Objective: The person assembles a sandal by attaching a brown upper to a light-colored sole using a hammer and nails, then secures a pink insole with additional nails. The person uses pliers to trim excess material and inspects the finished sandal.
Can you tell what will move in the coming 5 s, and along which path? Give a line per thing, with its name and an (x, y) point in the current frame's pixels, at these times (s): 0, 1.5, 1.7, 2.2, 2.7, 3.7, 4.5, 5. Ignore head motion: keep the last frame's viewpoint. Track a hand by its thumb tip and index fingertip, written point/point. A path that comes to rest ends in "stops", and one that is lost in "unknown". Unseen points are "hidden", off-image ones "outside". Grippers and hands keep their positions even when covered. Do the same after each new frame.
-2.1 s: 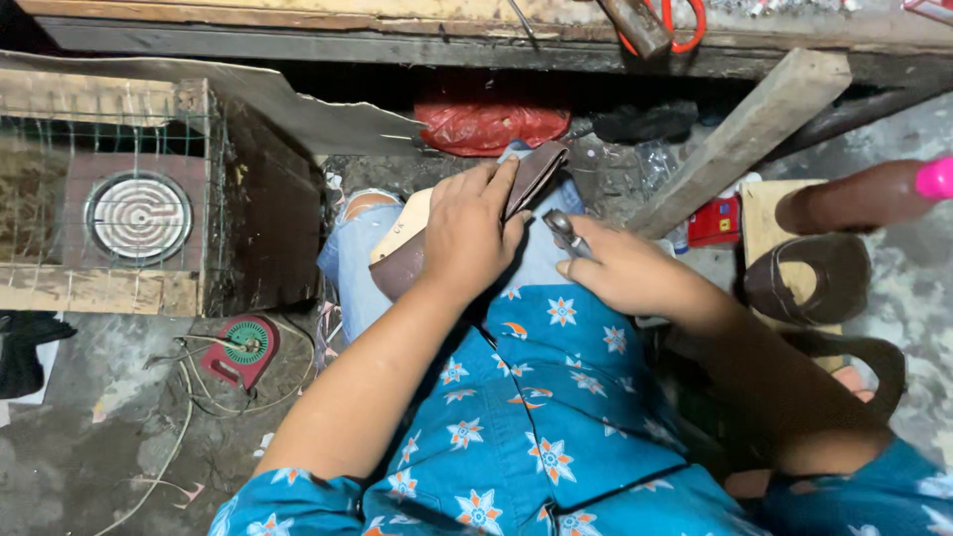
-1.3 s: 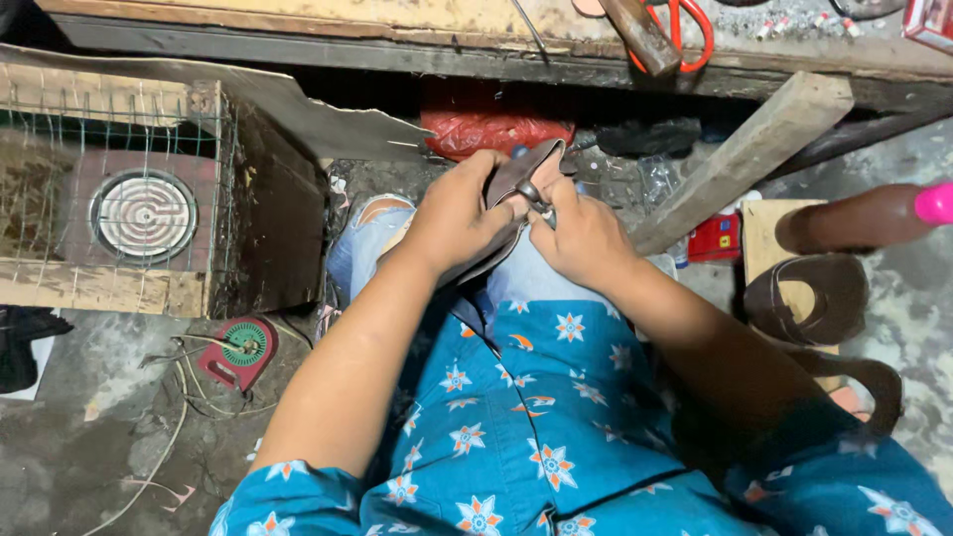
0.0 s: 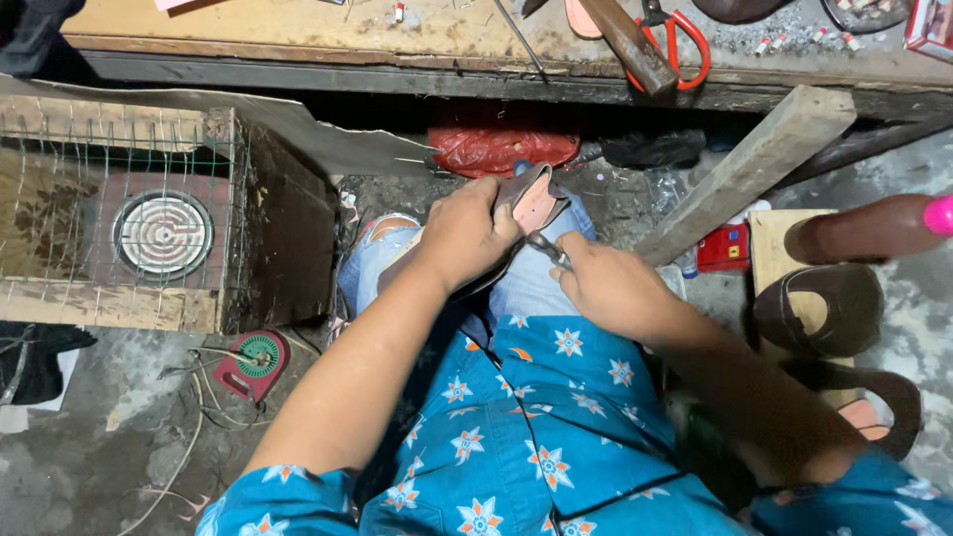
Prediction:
brown shoe on a wooden last: (484, 231) (460, 216) (448, 214) (447, 228) (478, 277) (440, 243) (369, 277) (369, 263)
metal pincer pliers: (557, 256) (567, 331) stops
left hand: (507, 212)/(498, 193) (427, 226)/(456, 196) (409, 212)/(437, 194) (423, 234)/(440, 202) (468, 323)/(475, 253) (388, 265)/(420, 208) (306, 230)/(344, 211) (266, 229)/(313, 193)
right hand: (561, 275)/(570, 254) (506, 190)/(497, 149) (502, 224)/(486, 193) (499, 230)/(486, 196) (517, 218)/(478, 152) (481, 319)/(474, 256) (445, 337)/(437, 285) (474, 318)/(462, 270)

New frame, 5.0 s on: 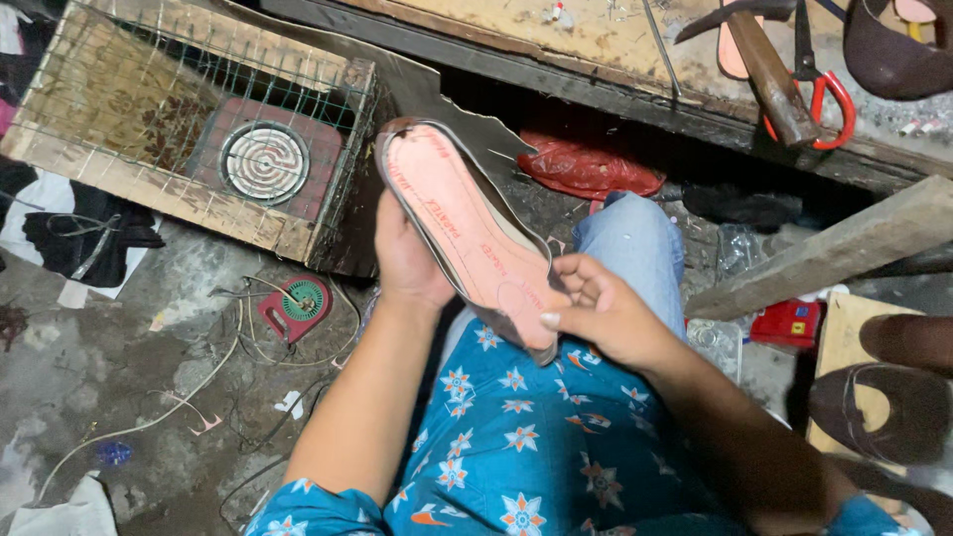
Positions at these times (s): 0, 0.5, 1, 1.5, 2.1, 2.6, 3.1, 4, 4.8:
brown shoe on a wooden last: (469, 238) (570, 246) (613, 243) (592, 240) (579, 269) (583, 280) (615, 228) (580, 255) (584, 230)
metal pincer pliers: (654, 354) (654, 354) (654, 354) (703, 349) (695, 328) (721, 337) (690, 246) (702, 280) (693, 239)
left hand: (392, 179)/(442, 158) (490, 222)/(511, 223) (625, 263)/(642, 207) (620, 266)/(643, 209) (623, 294)/(662, 234) (631, 295)/(665, 255) (633, 250)/(671, 184) (635, 270)/(679, 221) (636, 234)/(655, 191)
right hand: (550, 318)/(548, 270) (657, 236)/(667, 182) (693, 249)/(708, 209) (642, 361)/(644, 328) (682, 333)/(659, 316) (696, 347)/(695, 326) (654, 243)/(673, 237) (679, 295)/(697, 261) (667, 251)/(687, 222)

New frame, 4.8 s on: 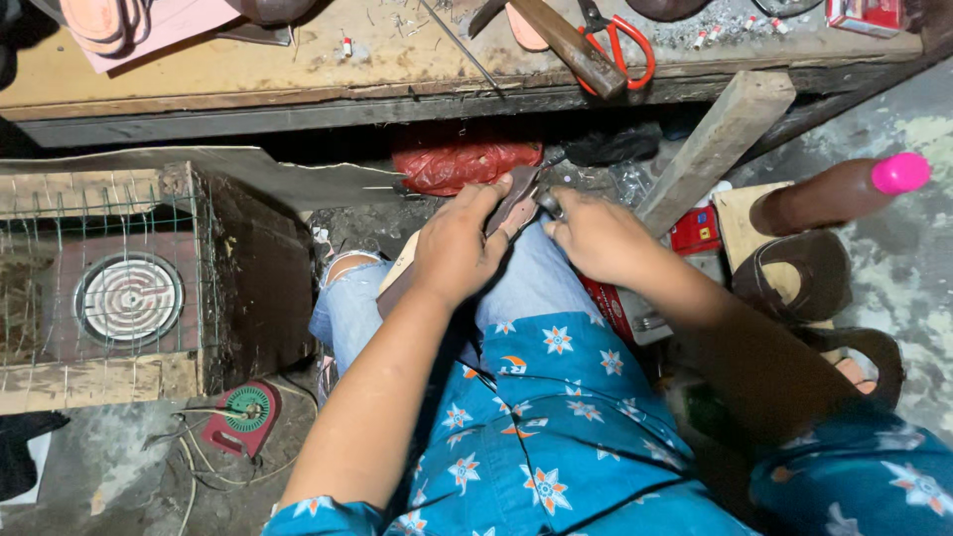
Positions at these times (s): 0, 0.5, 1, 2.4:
brown shoe on a wooden last: (459, 241) (458, 249) (455, 256) (458, 267)
metal pincer pliers: (555, 211) (554, 234) (536, 220) hidden
left hand: (507, 225)/(506, 178) (522, 237)/(516, 188) (515, 234)/(508, 191) (516, 251)/(502, 199)
right hand: (546, 226)/(553, 191) (537, 244)/(548, 228) (556, 230)/(553, 198) (560, 263)/(554, 237)

